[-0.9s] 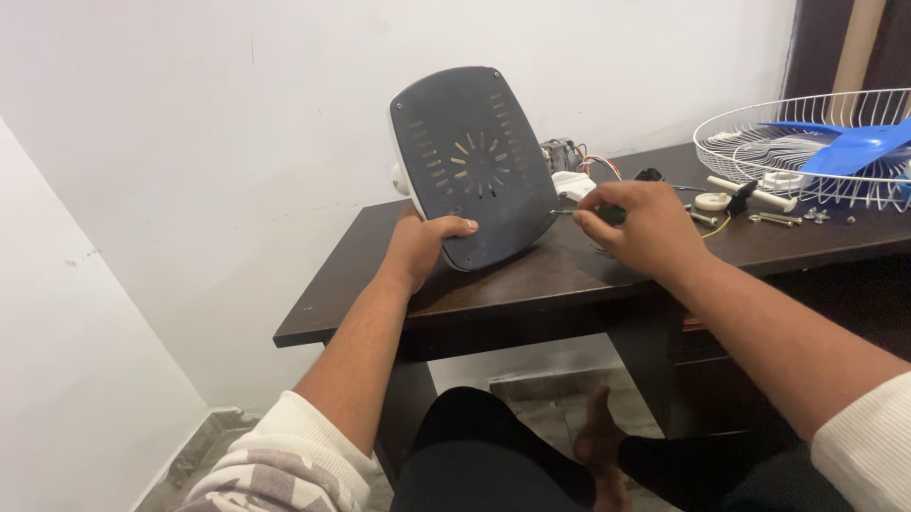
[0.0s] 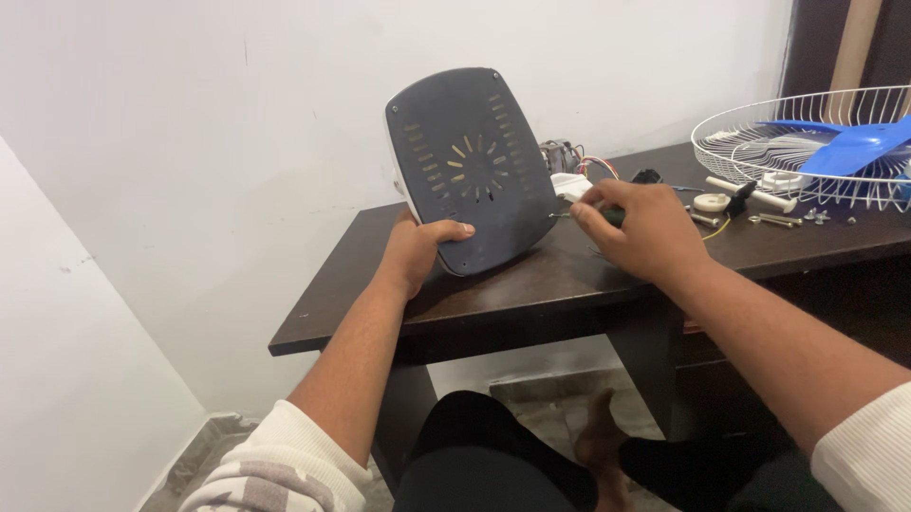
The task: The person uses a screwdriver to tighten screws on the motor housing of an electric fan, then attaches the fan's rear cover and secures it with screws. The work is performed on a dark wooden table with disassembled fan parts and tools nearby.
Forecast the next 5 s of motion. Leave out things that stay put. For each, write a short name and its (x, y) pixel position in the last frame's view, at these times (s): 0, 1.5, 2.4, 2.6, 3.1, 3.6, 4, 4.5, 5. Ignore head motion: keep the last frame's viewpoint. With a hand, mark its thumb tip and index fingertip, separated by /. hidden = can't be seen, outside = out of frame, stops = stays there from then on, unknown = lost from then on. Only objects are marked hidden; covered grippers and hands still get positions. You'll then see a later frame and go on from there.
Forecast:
green-handled screwdriver: (598, 216) (596, 221) hidden hidden hidden (590, 237) stops
small metal screw: (551, 215) (552, 217) hidden hidden hidden (611, 172) (811, 199) (811, 223) hidden
right hand: (580, 212)/(587, 208) (571, 221)/(575, 215) (542, 210)/(562, 215) (548, 214)/(562, 215) (559, 206)/(572, 207) (624, 172)/(622, 167) (814, 202)/(831, 207) (821, 227)/(834, 219) (795, 213)/(813, 206)

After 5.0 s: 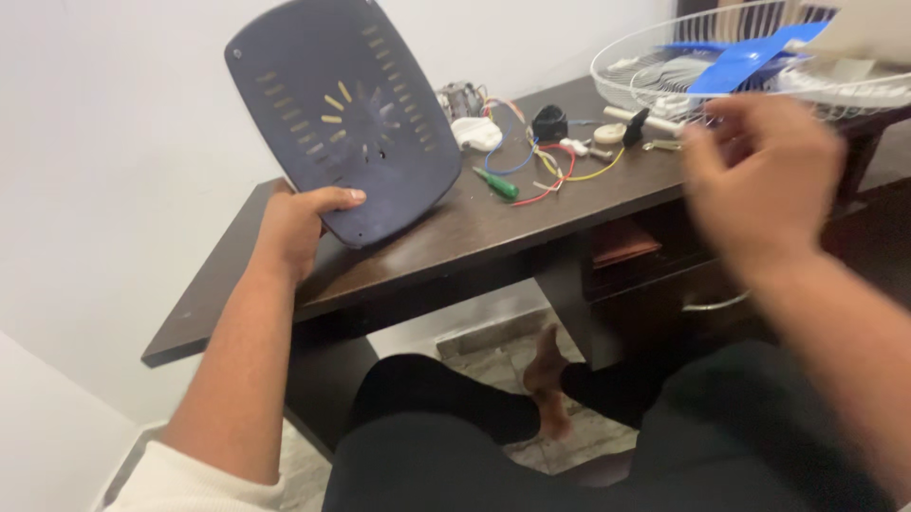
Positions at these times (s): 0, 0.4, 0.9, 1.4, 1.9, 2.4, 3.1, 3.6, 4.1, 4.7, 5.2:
dark gray vented fan base: (346, 121) (365, 148) (320, 154) (336, 150) (351, 166) (346, 134) (365, 118) (375, 115) stops
green-handled screwdriver: (495, 182) (495, 182) (491, 182) (490, 83) (459, 122) (470, 134) (458, 154) (448, 171) (441, 239) (434, 239) (433, 234)
left hand: (354, 197)/(355, 184) (341, 209)/(331, 168) (254, 166)/(266, 139) (265, 146)/(257, 107) (327, 251)/(310, 244) (248, 120)/(226, 121) (353, 161)/(347, 149) (364, 162)/(370, 176) (378, 175)/(376, 176) (381, 177)/(376, 171) (383, 184)/(383, 201)
right hand: (686, 136)/(702, 126) (494, 174)/(499, 160) (492, 195)/(503, 173) (497, 97)/(507, 109) (462, 137)/(479, 137) (475, 137)/(488, 142) (470, 154)/(470, 146) (460, 183)/(463, 166) (428, 242)/(434, 237) (416, 238)/(429, 244) (418, 235)/(430, 239)

